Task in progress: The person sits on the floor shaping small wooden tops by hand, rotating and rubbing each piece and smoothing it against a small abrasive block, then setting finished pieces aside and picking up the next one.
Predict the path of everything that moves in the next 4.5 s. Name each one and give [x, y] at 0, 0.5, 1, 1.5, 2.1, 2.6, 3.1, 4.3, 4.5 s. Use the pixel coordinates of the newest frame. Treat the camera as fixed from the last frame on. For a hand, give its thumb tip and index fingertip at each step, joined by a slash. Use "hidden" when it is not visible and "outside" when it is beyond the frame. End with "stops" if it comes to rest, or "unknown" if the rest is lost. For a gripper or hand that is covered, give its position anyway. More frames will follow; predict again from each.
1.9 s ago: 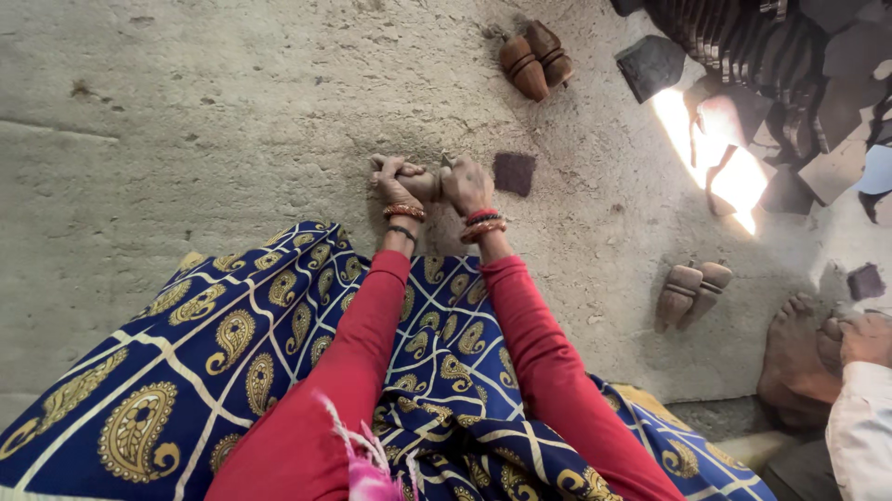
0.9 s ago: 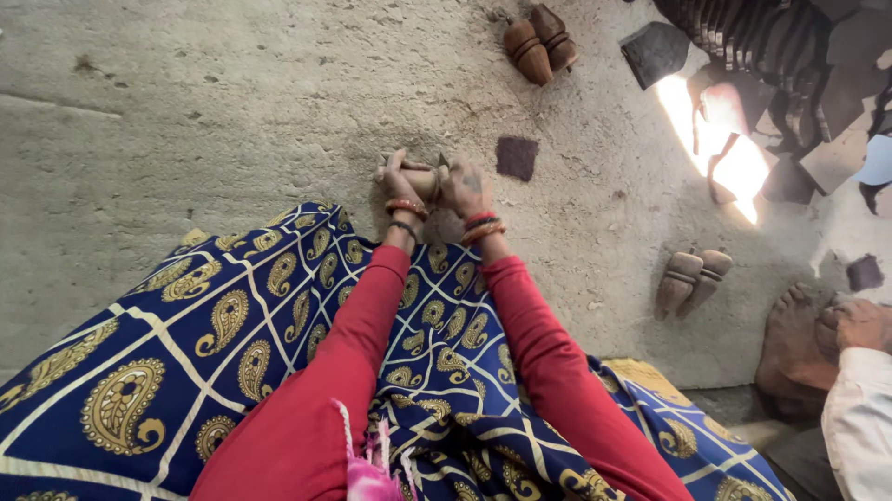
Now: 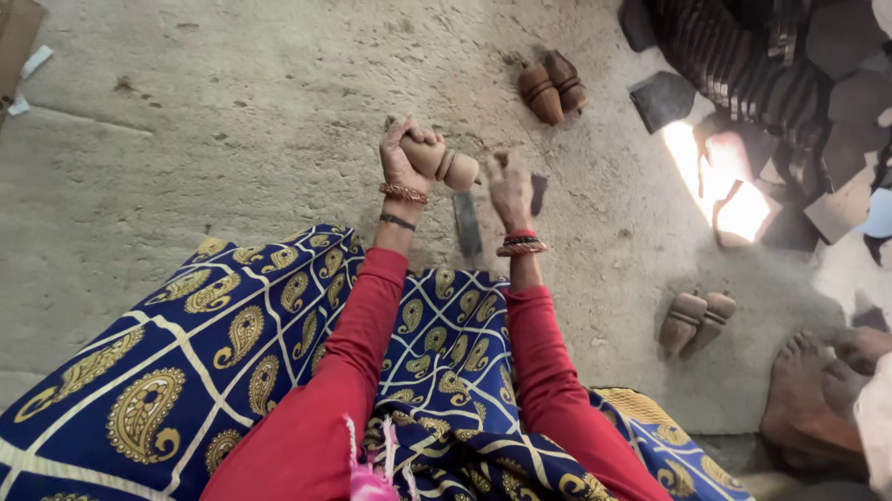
light wooden top with dark rings: [439, 163] [432, 130] [447, 166] [447, 129] [450, 118] [448, 118] [435, 128] [435, 134] [428, 137]
dark purple sandpaper square: [537, 192] [537, 192] [537, 192] [537, 192] [524, 192] [507, 134] [457, 143] [454, 149] [446, 158]
left hand: [407, 116]/[405, 126] [402, 72]/[385, 87] [439, 104]/[417, 108] [442, 89]/[428, 85] [429, 80]/[416, 81] [435, 86]/[419, 89] [425, 95]/[415, 97] [425, 108]/[411, 102] [420, 118]/[408, 110]
right hand: [480, 158]/[486, 153] [431, 152]/[453, 112] [456, 192]/[439, 186] [450, 168]/[462, 126] [517, 186]/[543, 182] [515, 117]/[521, 112] [472, 127]/[470, 115] [462, 135]/[453, 127] [456, 134]/[444, 129]

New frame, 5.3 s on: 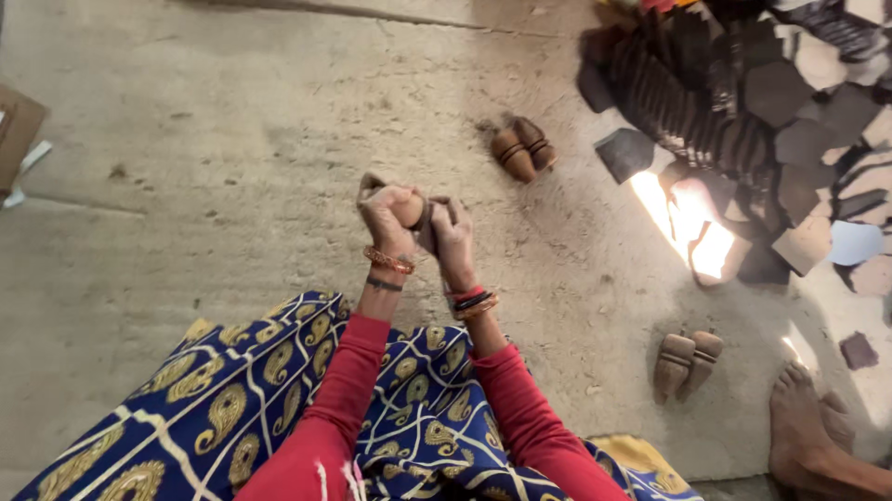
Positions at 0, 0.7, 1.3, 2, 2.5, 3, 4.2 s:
light wooden top with dark rings: [411, 210] [411, 210] [430, 244] [421, 211] [416, 203] [426, 208] [404, 176]
dark purple sandpaper square: [429, 225] [427, 232] [446, 224] [469, 213] [448, 211] [448, 206] [423, 216]
left hand: [401, 190]/[389, 186] [396, 184]/[387, 185] [407, 214]/[404, 208] [399, 186]/[388, 184] [394, 181]/[381, 179] [411, 194]/[399, 189] [370, 162]/[355, 161]
right hand: [439, 206]/[429, 201] [435, 216]/[429, 203] [448, 223]/[428, 231] [480, 189]/[482, 176] [428, 210]/[462, 173] [448, 193]/[450, 205] [433, 196]/[440, 197]

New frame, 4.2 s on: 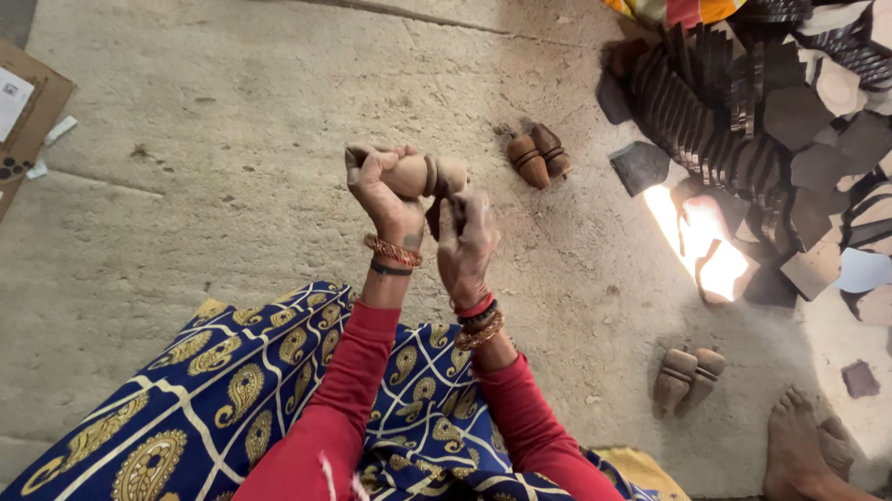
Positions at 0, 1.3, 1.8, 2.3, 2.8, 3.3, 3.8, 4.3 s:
light wooden top with dark rings: [424, 175] [434, 216] [416, 222] [416, 227] [421, 237] [421, 242] [422, 239] [427, 235]
dark purple sandpaper square: [440, 216] [450, 217] [490, 238] [494, 243] [496, 242] [497, 243] [496, 242] [500, 236]
left hand: [391, 159]/[376, 157] [416, 194]/[404, 189] [394, 208]/[385, 205] [409, 206]/[410, 205] [425, 250]/[415, 233] [424, 258]/[413, 236] [427, 252]/[417, 235] [434, 252]/[419, 233]
right hand: [451, 197]/[458, 199] [446, 188]/[444, 188] [492, 239]/[513, 218] [488, 238]/[497, 222] [492, 230]/[494, 225] [491, 228]/[493, 227] [491, 229]/[494, 232] [494, 226]/[497, 224]

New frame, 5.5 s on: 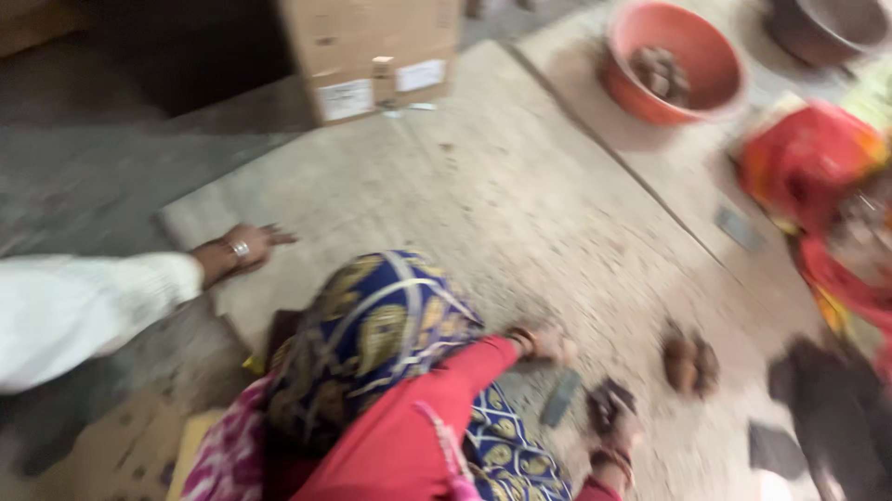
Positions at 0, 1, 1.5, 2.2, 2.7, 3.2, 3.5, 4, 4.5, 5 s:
light wooden top with dark rings: [560, 345] [543, 353] [647, 352] [691, 238] [526, 313] [530, 311] [528, 319] [547, 326] [561, 323] [549, 334]
dark purple sandpaper square: [608, 405] [614, 416] [642, 381] [694, 317] [566, 348] [569, 338] [570, 339] [580, 344] [589, 343] [575, 363]
left hand: [567, 354]/[557, 345] [540, 370]/[541, 343] [648, 366]/[630, 372] [691, 222]/[708, 207] [531, 314]/[532, 293] [530, 315]/[539, 299] [526, 318]/[545, 303] [568, 328]/[568, 312] [581, 308]/[574, 299] [551, 312]/[551, 310]
right hand: [611, 380]/[612, 381] [620, 397]/[620, 397] unknown

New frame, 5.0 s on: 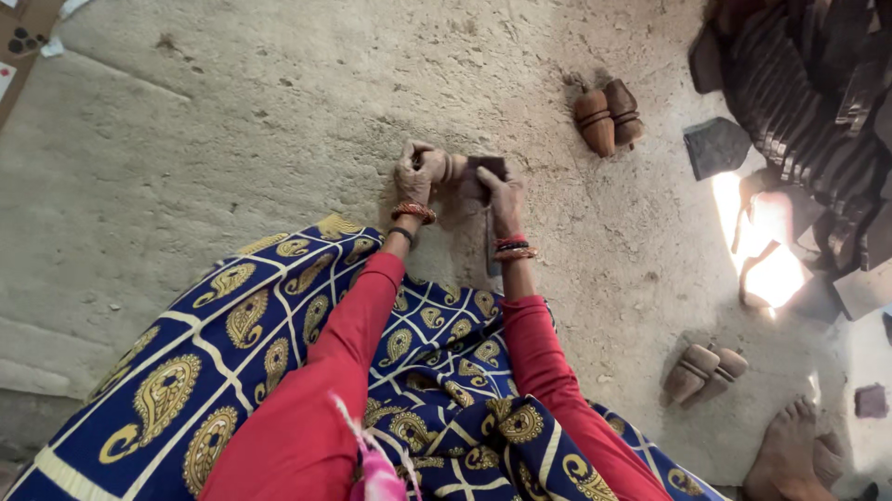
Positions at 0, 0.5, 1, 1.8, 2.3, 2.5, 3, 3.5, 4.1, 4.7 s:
light wooden top with dark rings: [443, 167] [436, 165] [431, 160] [441, 174] [440, 190] [439, 187] [450, 158] [456, 156] [463, 153] [462, 169]
dark purple sandpaper square: [482, 177] [453, 173] [446, 149] [453, 162] [452, 192] [459, 173] [489, 151] [477, 164] [464, 178] hidden
left hand: [432, 144]/[430, 141] [438, 140]/[430, 146] [435, 143]/[431, 146] [440, 146]/[435, 156] [445, 155]/[438, 166] [445, 156]/[434, 166] [439, 120]/[430, 133] [439, 121]/[432, 131] [472, 119]/[464, 133] [471, 141]/[455, 137]
right hand: [479, 165]/[478, 155] [455, 171]/[455, 159] [443, 145]/[444, 136] [449, 156]/[451, 154] [450, 183]/[455, 179] [455, 167]/[456, 163] [492, 155]/[487, 137] [439, 185]/[454, 148] [454, 177]/[463, 163] [443, 184]/[453, 161]

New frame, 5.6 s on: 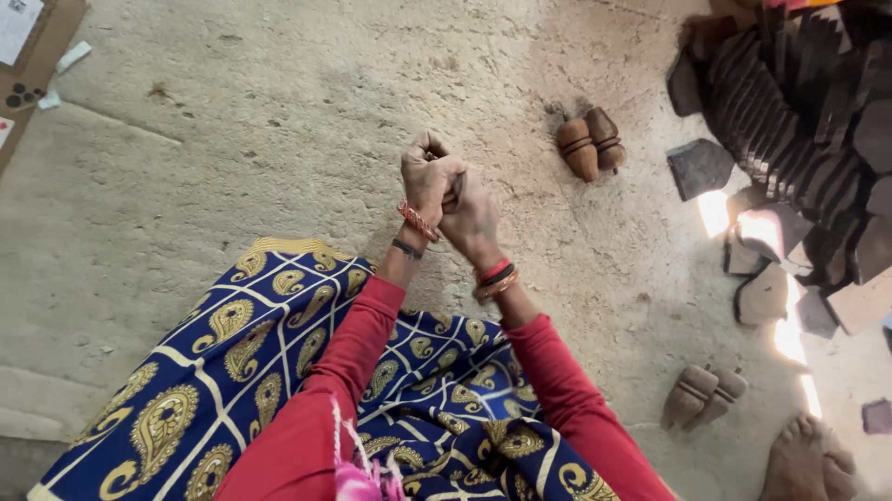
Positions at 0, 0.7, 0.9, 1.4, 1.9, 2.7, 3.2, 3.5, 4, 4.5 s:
light wooden top with dark rings: [449, 185] [470, 182] [453, 183] [461, 205] [474, 168] [461, 171] [451, 180] [457, 175] [449, 179] [449, 169]
left hand: [461, 160]/[445, 158] [478, 154]/[471, 147] [461, 157]/[448, 154] [466, 168]/[459, 156] [485, 133]/[474, 125] [458, 131]/[450, 128] [445, 147]/[435, 144] [449, 142]/[446, 137] [440, 150]/[431, 144] [446, 143]/[435, 134]
right hand: [431, 201]/[456, 185] [447, 202]/[466, 175] [438, 199]/[461, 175] [468, 242]/[444, 227] [460, 192]/[480, 166] [451, 196]/[470, 185] [441, 214]/[448, 191] [445, 216]/[453, 197] [437, 206]/[448, 183] [457, 196]/[470, 168]

